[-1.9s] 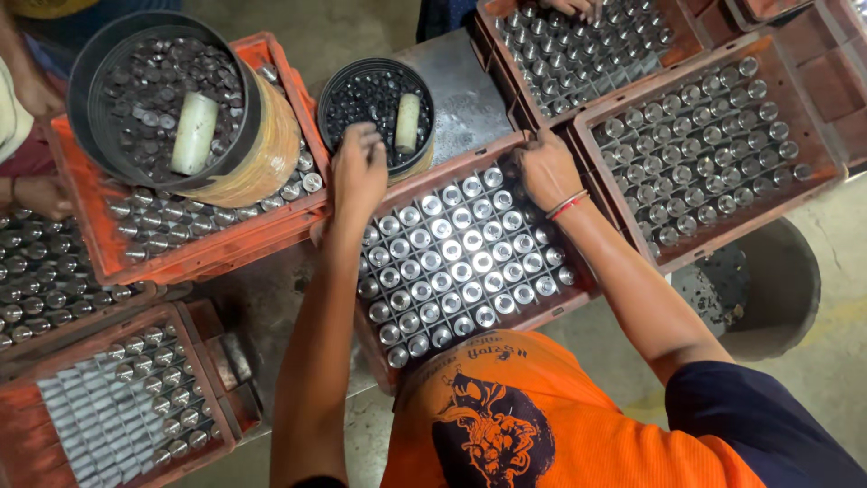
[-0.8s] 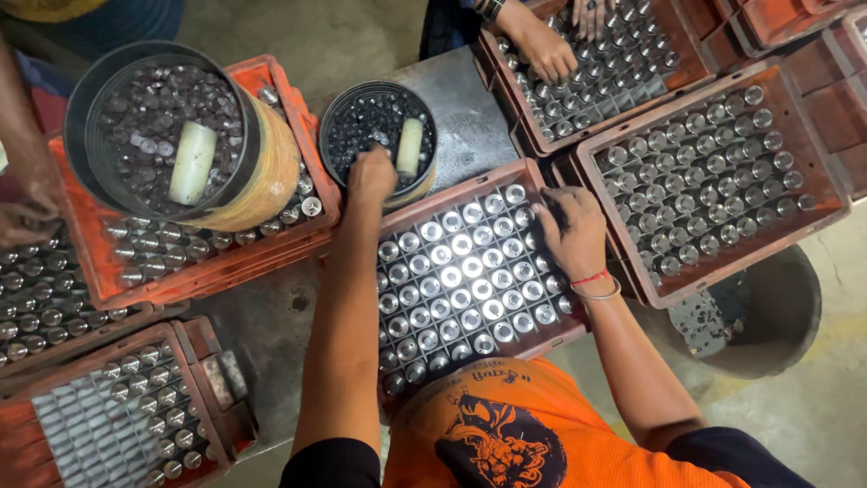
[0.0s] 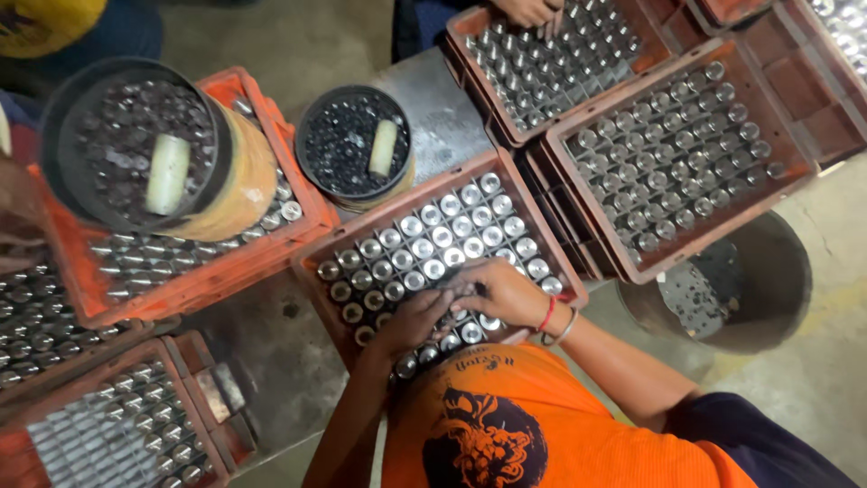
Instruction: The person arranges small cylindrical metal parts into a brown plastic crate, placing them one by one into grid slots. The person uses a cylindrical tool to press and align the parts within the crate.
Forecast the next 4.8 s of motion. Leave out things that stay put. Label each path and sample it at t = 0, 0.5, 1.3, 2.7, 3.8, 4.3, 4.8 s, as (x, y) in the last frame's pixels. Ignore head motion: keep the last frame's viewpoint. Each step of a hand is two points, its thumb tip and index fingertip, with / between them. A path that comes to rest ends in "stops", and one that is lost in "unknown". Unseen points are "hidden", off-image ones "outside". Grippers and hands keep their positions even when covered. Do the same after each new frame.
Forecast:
left hand: (448, 291)/(459, 311) (460, 340)/(466, 342) (443, 311)/(433, 300) (453, 321)/(459, 315) (454, 327)/(463, 334) (461, 335)/(448, 334) (458, 326)/(450, 312)
right hand: (452, 301)/(451, 287) (509, 201)/(504, 198) (443, 317)/(439, 307) (523, 228)/(520, 220) (535, 247)/(530, 239) (532, 243)/(532, 239) (464, 333)/(449, 316)

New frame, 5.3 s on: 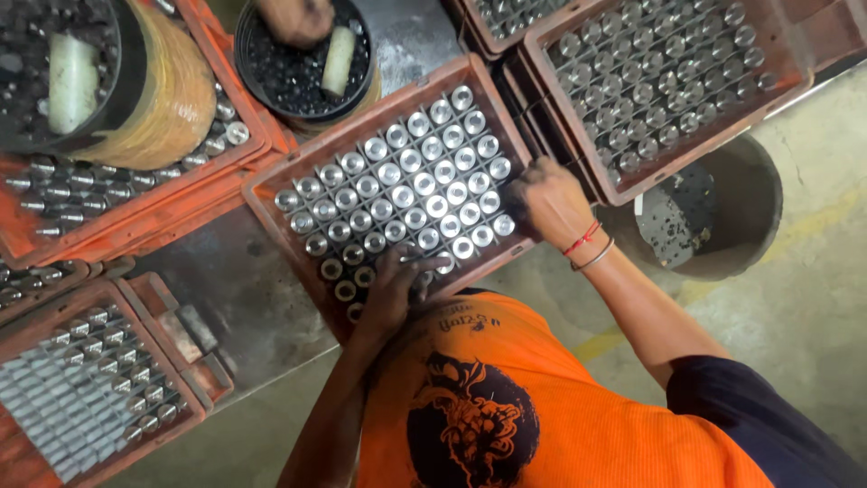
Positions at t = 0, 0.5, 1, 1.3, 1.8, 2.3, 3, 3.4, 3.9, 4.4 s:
off-white cylindrical pressing tool: (339, 61) (339, 61) (339, 61) (339, 61) (339, 61) (339, 61) (383, 186) (436, 239) (434, 269) (391, 286)
left hand: (414, 262)/(421, 262) (430, 258)/(438, 264) (427, 259)/(439, 231) (425, 264)/(439, 260) (342, 123)/(347, 131) (357, 85)/(329, 73) (387, 210)/(361, 188) (433, 288)/(404, 258) (401, 315)/(390, 305) (358, 290)/(350, 279)
right hand: (524, 202)/(518, 196) (526, 196)/(519, 190) (434, 278)/(432, 267) (531, 214)/(528, 200) (557, 215)/(555, 212) (540, 213)/(541, 214) (474, 224)/(481, 188) (445, 241)/(434, 186) (422, 268)/(414, 222) (395, 305)/(392, 250)

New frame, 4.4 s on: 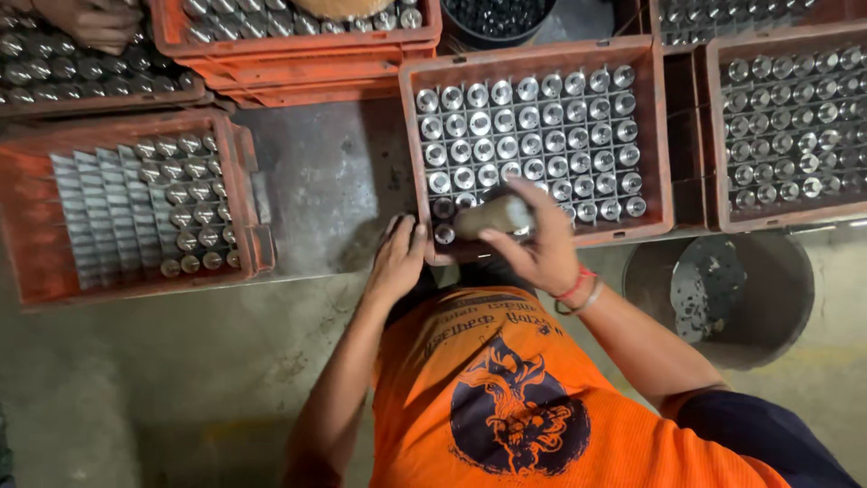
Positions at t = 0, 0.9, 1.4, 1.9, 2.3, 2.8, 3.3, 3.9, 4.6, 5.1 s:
off-white cylindrical pressing tool: (492, 218) (461, 177) (463, 124) (439, 94) (492, 64) (477, 136) (493, 174) (514, 236) (544, 178) (586, 184)
left hand: (421, 227)/(413, 216) (431, 229)/(422, 217) (453, 243)/(417, 220) (448, 239)/(412, 216) (451, 250)/(422, 220) (443, 240)/(408, 217) (440, 241)/(409, 220) (441, 245)/(411, 221) (443, 241)/(414, 220) (477, 158)/(482, 147)
right hand: (484, 239)/(510, 183) (460, 191)/(467, 151) (459, 137)/(475, 94) (434, 93)/(440, 49) (484, 74)/(507, 23) (479, 135)/(498, 92) (486, 191)/(505, 149) (508, 245)/(523, 215) (527, 192)/(553, 164) (578, 190)/(615, 162)

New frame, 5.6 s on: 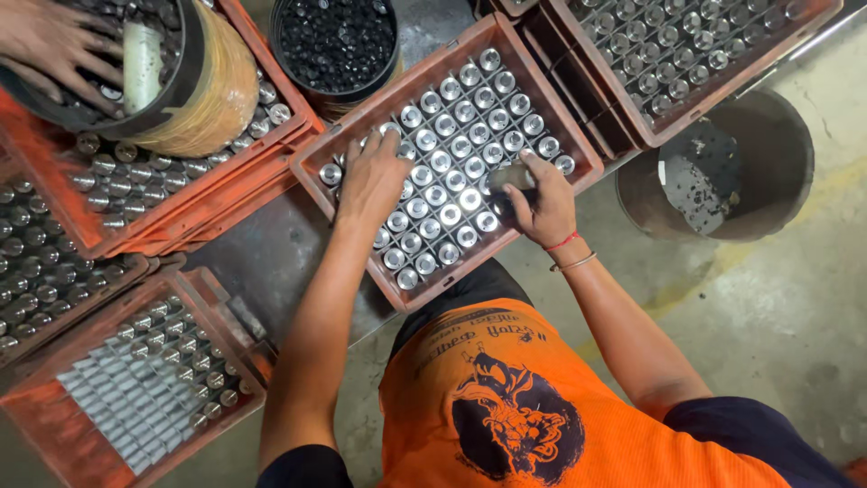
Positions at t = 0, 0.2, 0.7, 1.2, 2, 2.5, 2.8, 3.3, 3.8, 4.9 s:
off-white cylindrical pressing tool: (511, 179) (513, 178) (513, 179) (513, 173) (395, 160) (395, 80) (429, 94) (440, 159) (473, 194) (502, 185)
left hand: (399, 169)/(404, 174) (400, 170)/(404, 173) (396, 198)/(405, 189) (404, 202)/(407, 192) (428, 269)/(405, 243) (421, 268)/(399, 241) (420, 267)/(399, 241) (417, 269)/(396, 243) (415, 270)/(392, 244) (403, 278)/(392, 246)
right hand: (508, 187)/(526, 156) (510, 185)/(528, 152) (509, 184)/(528, 152) (510, 177)/(532, 139) (387, 168)/(372, 132) (384, 103)/(385, 55) (414, 111)/(421, 67) (439, 166)/(432, 120) (465, 203)/(466, 164) (497, 192)/(512, 161)

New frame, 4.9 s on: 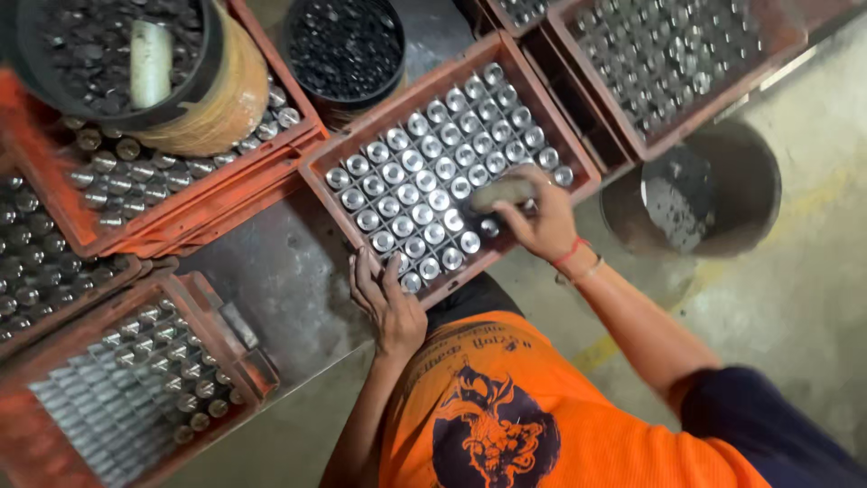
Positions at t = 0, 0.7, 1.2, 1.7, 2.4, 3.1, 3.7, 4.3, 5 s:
off-white cylindrical pressing tool: (503, 194) (468, 123) (429, 118) (470, 102) (492, 166) (521, 210) (517, 183) (490, 134) (461, 88)
left hand: (402, 284)/(393, 252) (447, 283)/(431, 256) (444, 279)/(416, 248) (428, 275)/(407, 246) (424, 269)/(406, 245) stops
right hand: (497, 200)/(513, 170) (461, 139)/(474, 100) (425, 120)/(425, 78) (458, 116)/(462, 72) (484, 173)/(483, 149) (521, 225)/(522, 188) (520, 192)/(532, 153) (492, 138)/(495, 109) (453, 90)/(468, 41)

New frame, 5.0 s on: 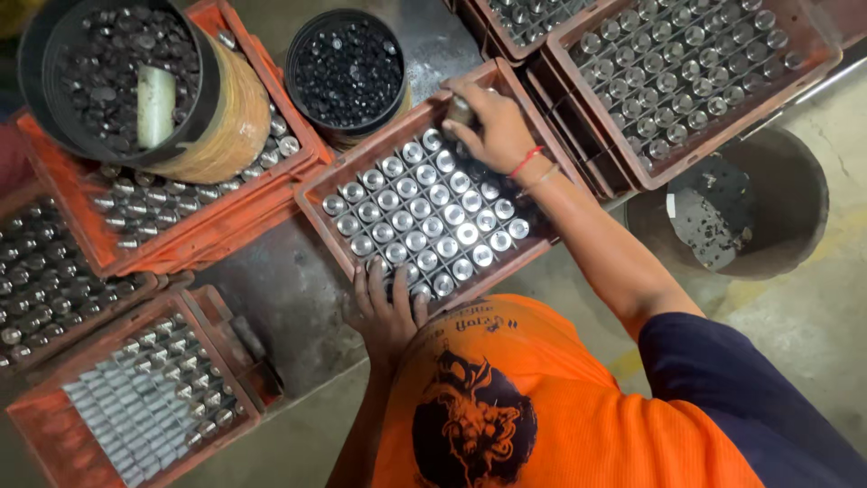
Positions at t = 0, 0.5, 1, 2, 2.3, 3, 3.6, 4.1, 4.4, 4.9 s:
off-white cylindrical pressing tool: (461, 113) (530, 85) (527, 138) (573, 208) (579, 200) (558, 120) (519, 85) (456, 194) (418, 266) (238, 206)
left hand: (420, 292)/(401, 267) (420, 292)/(399, 265) (416, 292)/(398, 268) (411, 292)/(388, 272) (411, 291)/(388, 272) (418, 292)/(393, 270) (421, 293)/(396, 268) (432, 294)/(404, 263) (417, 291)/(386, 261) (227, 218)/(226, 215)
right hand: (453, 115)/(467, 67) (496, 105)/(514, 56) (522, 149)/(540, 108) (565, 219)/(586, 187) (577, 201)/(600, 168) (547, 136)/(576, 94) (510, 95)/(534, 47) (450, 203)/(461, 150) (415, 264)/(401, 218) (502, 246)/(511, 206)

